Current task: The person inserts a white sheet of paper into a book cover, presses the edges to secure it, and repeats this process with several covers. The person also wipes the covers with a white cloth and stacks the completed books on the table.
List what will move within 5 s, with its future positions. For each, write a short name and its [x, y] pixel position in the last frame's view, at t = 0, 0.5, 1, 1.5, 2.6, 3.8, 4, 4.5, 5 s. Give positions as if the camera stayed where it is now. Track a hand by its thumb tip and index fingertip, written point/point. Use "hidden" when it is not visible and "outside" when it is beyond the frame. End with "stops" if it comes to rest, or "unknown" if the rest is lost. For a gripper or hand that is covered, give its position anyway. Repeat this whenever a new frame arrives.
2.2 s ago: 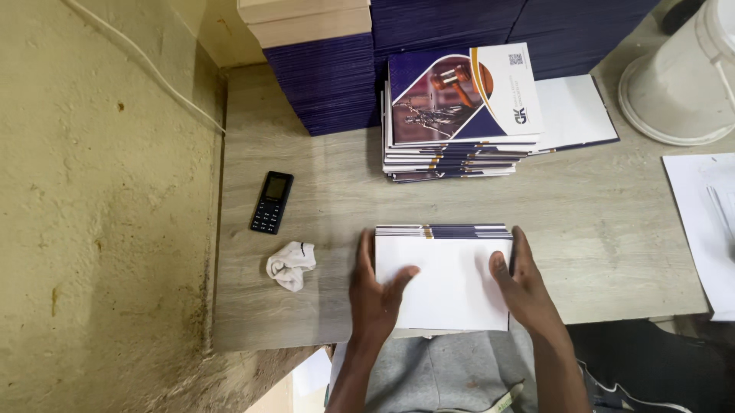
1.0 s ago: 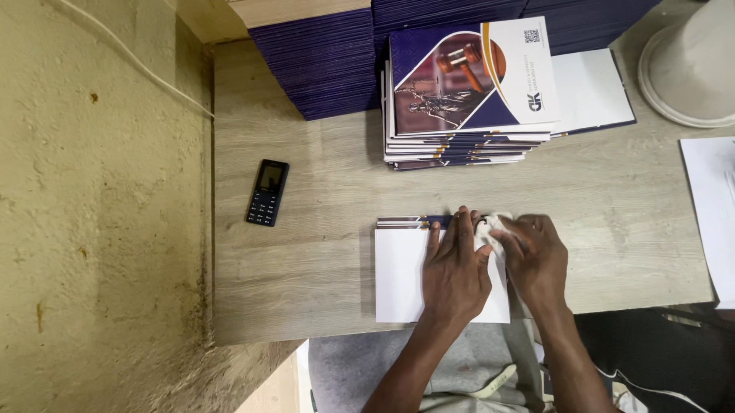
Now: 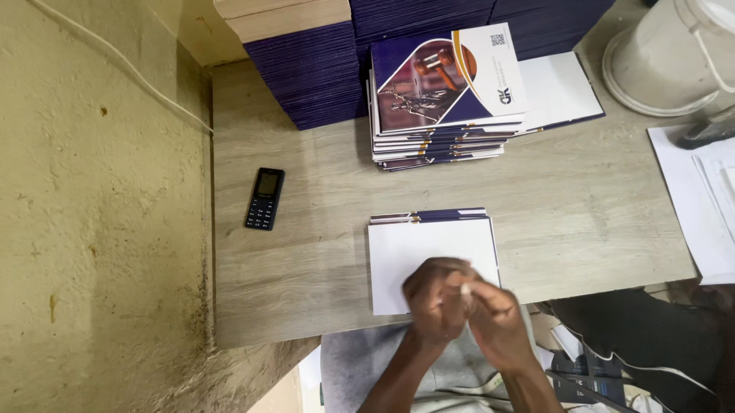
crumpled white cloth: [465, 291] [311, 281] [316, 277] [311, 280] [263, 255] stops
purple and white book cover: [433, 266] [449, 281] [473, 309] [562, 97] [559, 89] stops
purple and white book cover: hidden [393, 277] [393, 277] [393, 277] [441, 279] [444, 278] [435, 265] [429, 253] [429, 253]
white paper sheet: hidden hidden hidden hidden hidden [604, 217] [604, 217] [568, 224] [480, 279]
left hand: [454, 281]/[469, 286] [296, 266]/[315, 268] [301, 264]/[318, 267] [297, 267]/[308, 264] [366, 255]/[349, 243] [409, 277]/[391, 262] [402, 261]/[379, 255] [453, 270]/[453, 263] [464, 288]/[467, 295]
right hand: [466, 305]/[449, 292] [486, 337]/[471, 306] [528, 327]/[515, 319] [562, 129]/[547, 129] [495, 289]/[509, 262] [490, 271]/[485, 264] [553, 233]/[556, 230] [591, 240]/[608, 217] [502, 298]/[503, 273]

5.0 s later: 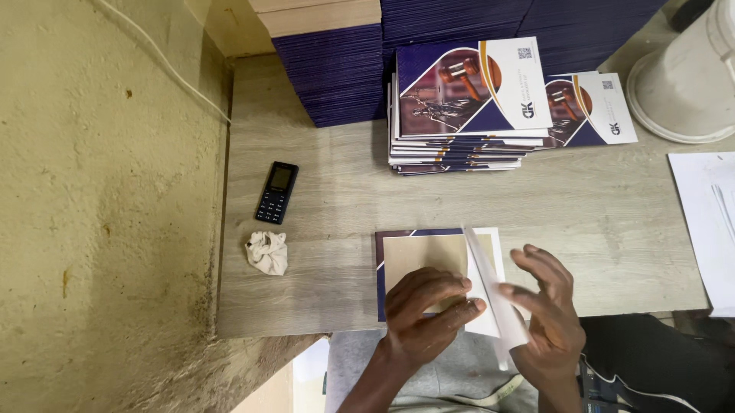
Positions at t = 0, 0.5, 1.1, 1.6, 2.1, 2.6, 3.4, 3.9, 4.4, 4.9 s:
crumpled white cloth: [266, 252] [266, 252] [266, 252] [266, 252] [266, 252] [266, 252] [266, 252] [266, 252] [266, 252] [475, 256]
white paper sheet: [490, 294] [441, 289] [441, 271] stops
left hand: [473, 302]/[477, 308] [383, 276]/[372, 275] [387, 264]/[390, 251] [387, 263]/[388, 248] [386, 264]/[386, 249] [387, 264]/[386, 248] [385, 264]/[385, 250] [389, 266]/[386, 256] [383, 263]/[323, 232] [467, 331]/[481, 311]
right hand: [509, 314]/[514, 290] [507, 283]/[515, 272] [500, 268]/[496, 245] [501, 269]/[496, 245] [502, 268]/[497, 244] [502, 267]/[497, 246] [500, 266]/[495, 245] [449, 264]/[437, 232] [368, 383]/[343, 363] [484, 261]/[488, 241]

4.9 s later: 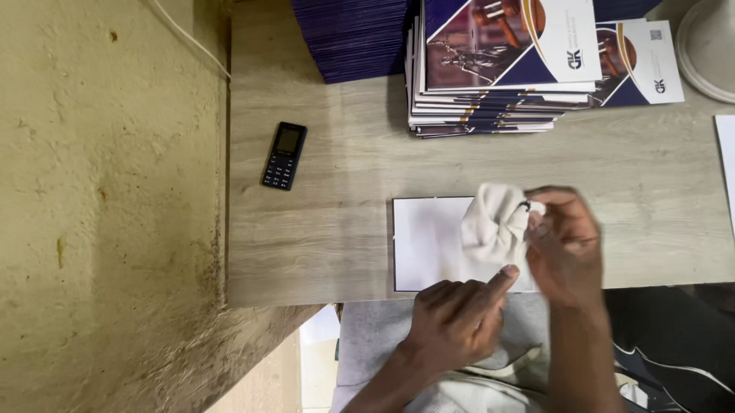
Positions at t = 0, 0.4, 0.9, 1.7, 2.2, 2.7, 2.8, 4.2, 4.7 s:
crumpled white cloth: [497, 224] [402, 225] [396, 294] [526, 300] [447, 218] [511, 321] [452, 293] [349, 245] [344, 244]
left hand: [491, 302]/[510, 282] [528, 259]/[524, 221] [533, 245]/[513, 196] [444, 233]/[422, 196] [422, 238]/[421, 200] [468, 293]/[445, 224] [422, 311]/[436, 272] [362, 245]/[350, 241] [351, 249]/[330, 232]
right hand: [512, 230]/[518, 208] [397, 243]/[391, 239] [389, 290]/[391, 275] [525, 307]/[535, 306] [450, 223]/[449, 214] [516, 321]/[503, 304] [517, 343]/[461, 296] [713, 116]/[710, 115] [639, 136]/[672, 121]

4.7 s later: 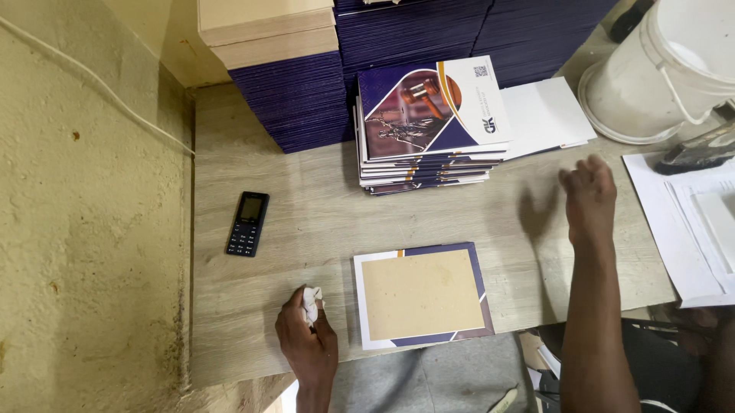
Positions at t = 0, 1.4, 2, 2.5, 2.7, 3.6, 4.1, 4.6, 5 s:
crumpled white cloth: [311, 304] [283, 275] stops
white paper sheet: hidden [589, 270] [559, 249] [542, 261] [495, 296] [419, 302] stops
left hand: [317, 309]/[296, 294] outside/[529, 382] unknown
right hand: [562, 180]/[588, 165] [601, 273]/[605, 253] [583, 264]/[587, 259] [557, 287]/[532, 251] [512, 305]/[479, 264] [478, 284]/[467, 271] [476, 277]/[468, 258] [476, 277]/[470, 255] [478, 286]/[483, 260]

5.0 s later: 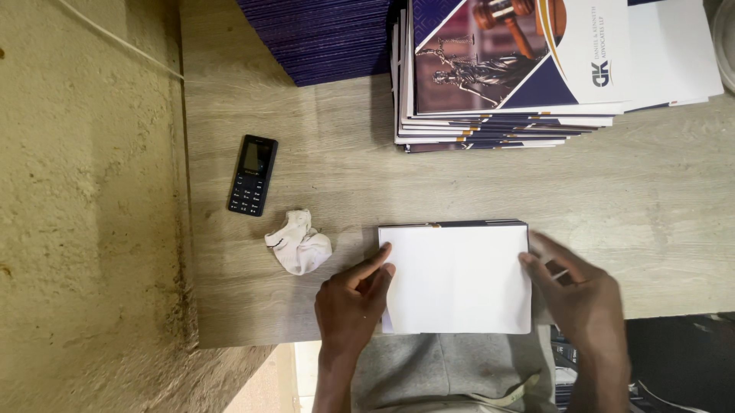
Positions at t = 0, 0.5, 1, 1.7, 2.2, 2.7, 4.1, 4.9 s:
crumpled white cloth: [299, 243] [299, 243] [299, 243] [410, 259] [376, 320] [446, 250] [492, 233] [385, 346]
left hand: [390, 276]/[390, 254] [391, 275]/[384, 250] [352, 269]/[269, 238] [519, 299]/[519, 268] [536, 273]/[536, 235] [457, 279]/[422, 225] [417, 284]/[411, 228] [406, 291]/[398, 223]
right hand: [526, 274]/[536, 243] [533, 293]/[526, 239] outside/[325, 408] [411, 278]/[410, 255] [373, 340]/[363, 320] [437, 273]/[441, 242] [484, 243]/[497, 232] [374, 373]/[380, 351]

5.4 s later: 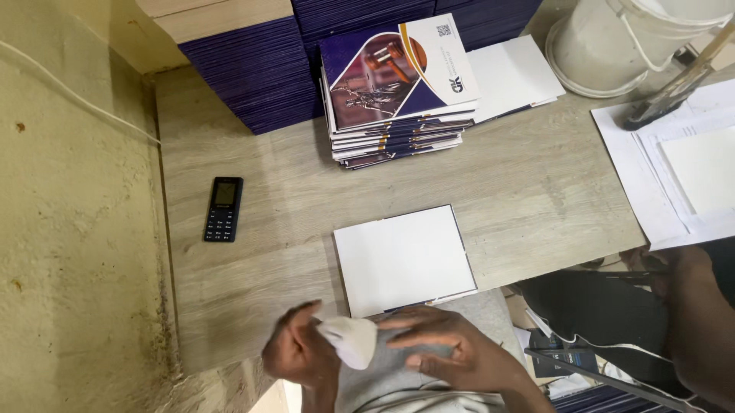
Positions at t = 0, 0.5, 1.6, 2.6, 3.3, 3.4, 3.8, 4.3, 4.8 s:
crumpled white cloth: [349, 340] [317, 320] [318, 314] [320, 315] [320, 316] [321, 316] [322, 315] [322, 313] [308, 305]
purple and white book cover: [404, 260] [472, 276] [511, 74] stops
white paper sheet: [404, 260] [472, 276] hidden hidden hidden hidden hidden hidden hidden
left hand: [297, 320]/[316, 315] [285, 304]/[301, 300] [289, 293]/[301, 294] [292, 294]/[304, 295] [292, 294]/[305, 297] [292, 294]/[304, 296] [299, 301]/[306, 332] [322, 296]/[316, 314] [308, 292]/[297, 305]
right hand: [410, 369]/[386, 358] [504, 312]/[491, 284] [558, 104]/[558, 94] [559, 108]/[570, 92] [545, 105]/[554, 96] [547, 103]/[554, 93] [565, 122]/[575, 111] [556, 136]/[553, 130] [557, 140]/[552, 131]

